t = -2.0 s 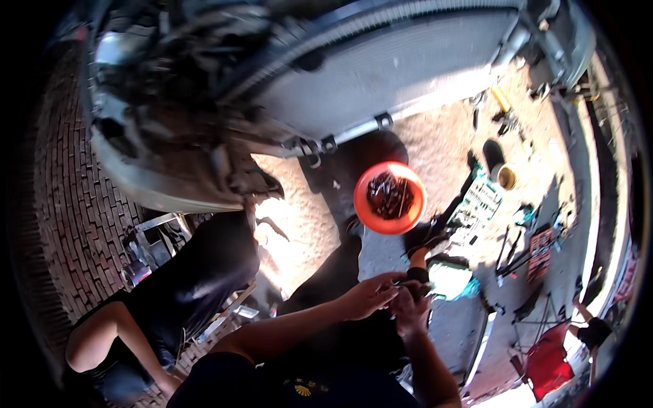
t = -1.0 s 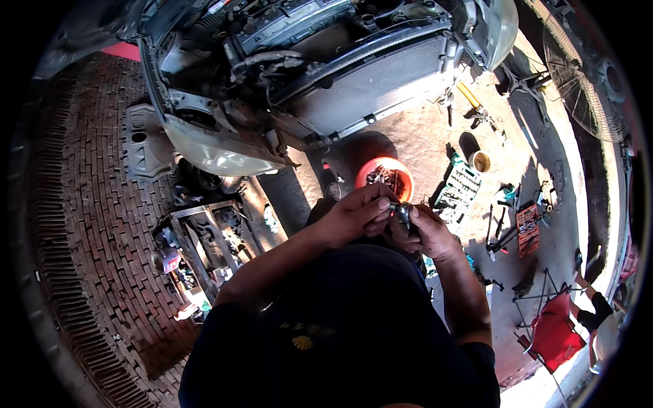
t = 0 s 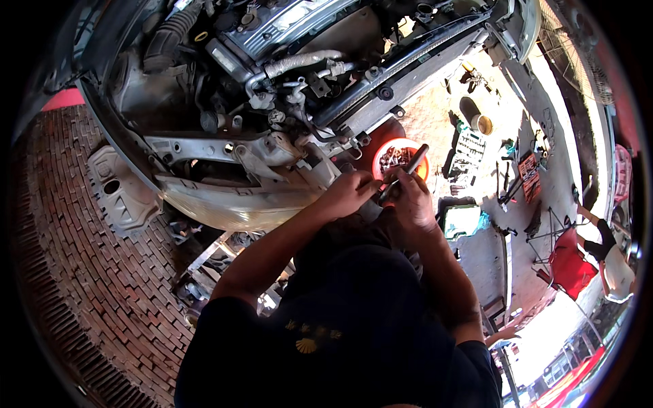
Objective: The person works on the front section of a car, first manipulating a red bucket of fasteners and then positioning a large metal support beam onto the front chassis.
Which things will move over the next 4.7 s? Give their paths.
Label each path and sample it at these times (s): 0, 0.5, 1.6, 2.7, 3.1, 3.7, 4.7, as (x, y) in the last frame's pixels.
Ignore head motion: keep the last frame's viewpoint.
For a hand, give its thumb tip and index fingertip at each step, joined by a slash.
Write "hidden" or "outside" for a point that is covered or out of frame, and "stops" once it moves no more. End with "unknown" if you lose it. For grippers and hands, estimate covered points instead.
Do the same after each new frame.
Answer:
ratchet wrench with socket: (404, 172) (379, 150) (375, 151) (369, 152) (368, 152) (378, 157) (383, 148)
left hand: (380, 184)/(372, 191) (339, 129)/(350, 135) (340, 133)/(345, 135) (339, 133)/(345, 133) (338, 133)/(344, 133) (340, 136)/(347, 135) (342, 136)/(348, 136)
right hand: (403, 170)/(392, 175) (372, 147)/(370, 150) (361, 153)/(364, 147) (362, 140)/(355, 145) (359, 142)/(354, 148) (359, 148)/(360, 148) (361, 146)/(358, 153)

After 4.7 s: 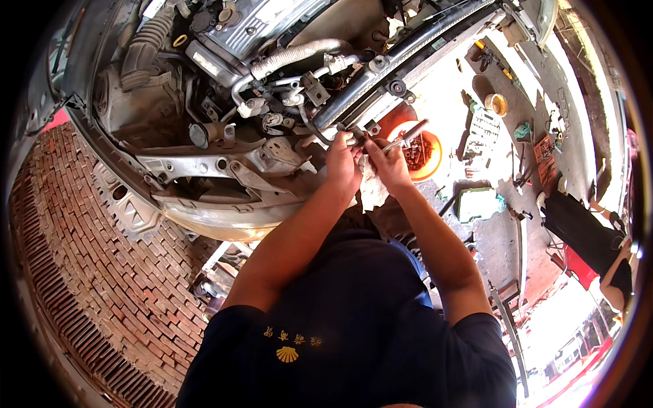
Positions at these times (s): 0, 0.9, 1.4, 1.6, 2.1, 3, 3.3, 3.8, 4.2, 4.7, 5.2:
ratchet wrench with socket: (394, 143) (385, 156) (390, 154) (399, 148) (370, 159) (419, 165) (401, 164) (391, 146) (375, 166) (390, 146) (388, 146)
left hand: (348, 132)/(355, 131) (347, 132)/(355, 132) (347, 131)/(356, 130) (348, 131)/(357, 131) (349, 131)/(361, 135) (373, 165)/(380, 164) (381, 157)/(384, 157) (373, 149)/(377, 148) stops
right hand: (369, 143)/(367, 149) (372, 140)/(371, 149) (392, 135)/(388, 151) (404, 129)/(401, 145) (358, 154)/(365, 162) (412, 152)/(414, 168) (400, 152)/(396, 155) (393, 138)/(387, 141) (373, 158)/(374, 152) (392, 139)/(386, 142) (396, 132)/(387, 140)

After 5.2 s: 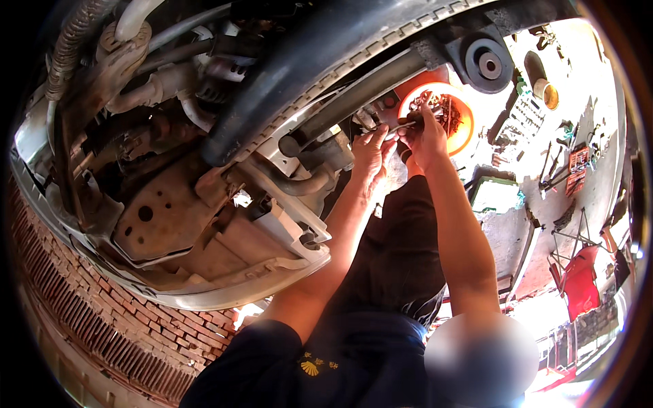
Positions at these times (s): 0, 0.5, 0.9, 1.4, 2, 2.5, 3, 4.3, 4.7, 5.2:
ratchet wrench with socket: (407, 124) (407, 122) (412, 125) (412, 126) (410, 134) (402, 133) (396, 138) (396, 133) stops
left hand: (384, 126)/(385, 128) (383, 127)/(384, 124) (385, 126)/(386, 126) (387, 123)/(389, 124) (377, 119)/(385, 119) (358, 107)/(372, 108) (359, 108)/(371, 108) (357, 104)/(374, 111) stops
right hand: (424, 108)/(407, 117) (423, 106)/(408, 113) (432, 113)/(413, 121) (429, 116)/(413, 125) (420, 117)/(412, 124) (414, 117)/(408, 129) (409, 120)/(399, 132) (422, 111)/(415, 128) (422, 105)/(422, 119) (413, 110)/(413, 116)

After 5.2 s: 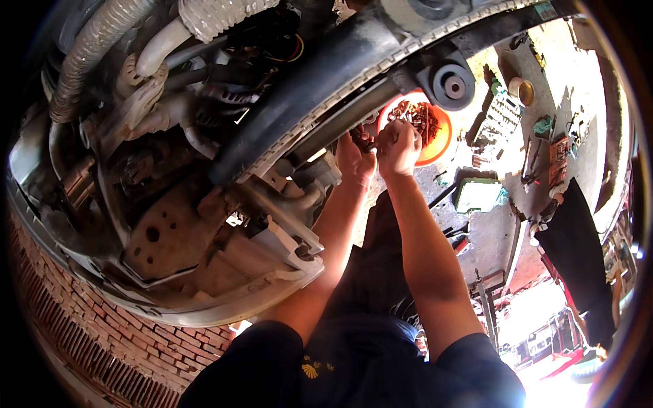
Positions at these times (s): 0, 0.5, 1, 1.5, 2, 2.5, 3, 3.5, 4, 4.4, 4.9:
ratchet wrench with socket: (377, 144) (381, 145) (380, 145) (378, 144) (407, 190) (397, 198) (385, 192) (391, 199) (393, 196) (392, 201) (389, 203)
left hand: (337, 119)/(353, 124) (338, 119)/(352, 122) (338, 121)/(354, 125) (338, 123)/(353, 126) (370, 183)/(388, 177) (366, 185)/(388, 183) (377, 179)/(391, 173) (308, 140)/(356, 149) (301, 146)/(362, 155) (302, 143)/(357, 153) (324, 142)/(355, 140)
right hand: (392, 122)/(392, 128) (387, 137)/(393, 129) (375, 152)/(401, 144) (377, 149)/(394, 139) (398, 200)/(427, 190) (393, 218)/(435, 204) (393, 213)/(418, 205) (391, 218)/(442, 202) (389, 206)/(437, 184) (390, 214)/(423, 193) (404, 215)/(436, 202)

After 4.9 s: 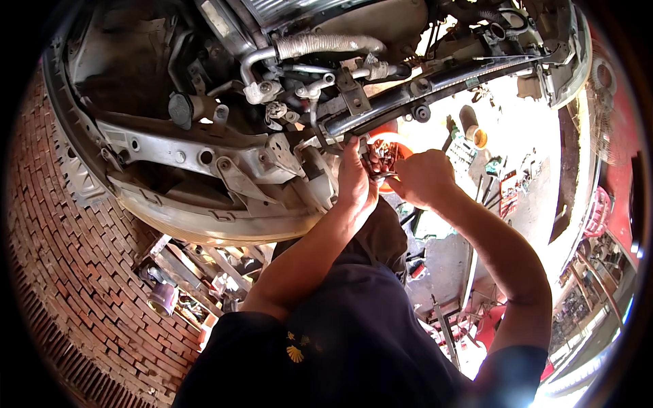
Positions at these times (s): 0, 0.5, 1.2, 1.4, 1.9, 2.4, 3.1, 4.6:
ratchet wrench with socket: (386, 175) (391, 174) (424, 235) (437, 242) (433, 232) (459, 200) (440, 271) (307, 310)
left hand: (355, 138)/(371, 140) (350, 139)/(371, 147) (335, 136)/(356, 149) (332, 132)/(351, 147) (324, 133)/(340, 144) (316, 190)/(322, 189) (344, 98)/(343, 78) outside
right hand: (394, 182)/(411, 178) (394, 182)/(406, 173) (422, 244)/(430, 247) (435, 253)/(438, 252) (436, 237)/(435, 233) (457, 206)/(463, 196) (439, 274)/(438, 272) (315, 311)/(310, 307)

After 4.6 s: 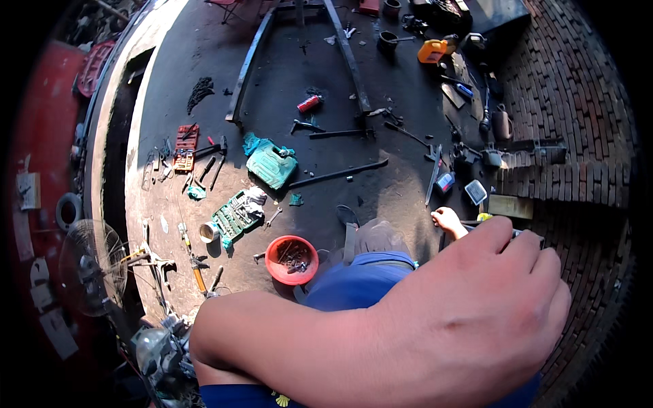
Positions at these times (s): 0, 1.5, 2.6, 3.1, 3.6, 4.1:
silver metal support beam: (531, 155) (531, 155) (531, 155) (532, 150) (527, 143) (516, 122)
right hand: (430, 213)/(431, 218) (470, 225)/(469, 226) (504, 172)/(501, 176) (548, 147)/(548, 156) (539, 141)/(536, 148) (526, 121)/(524, 124)

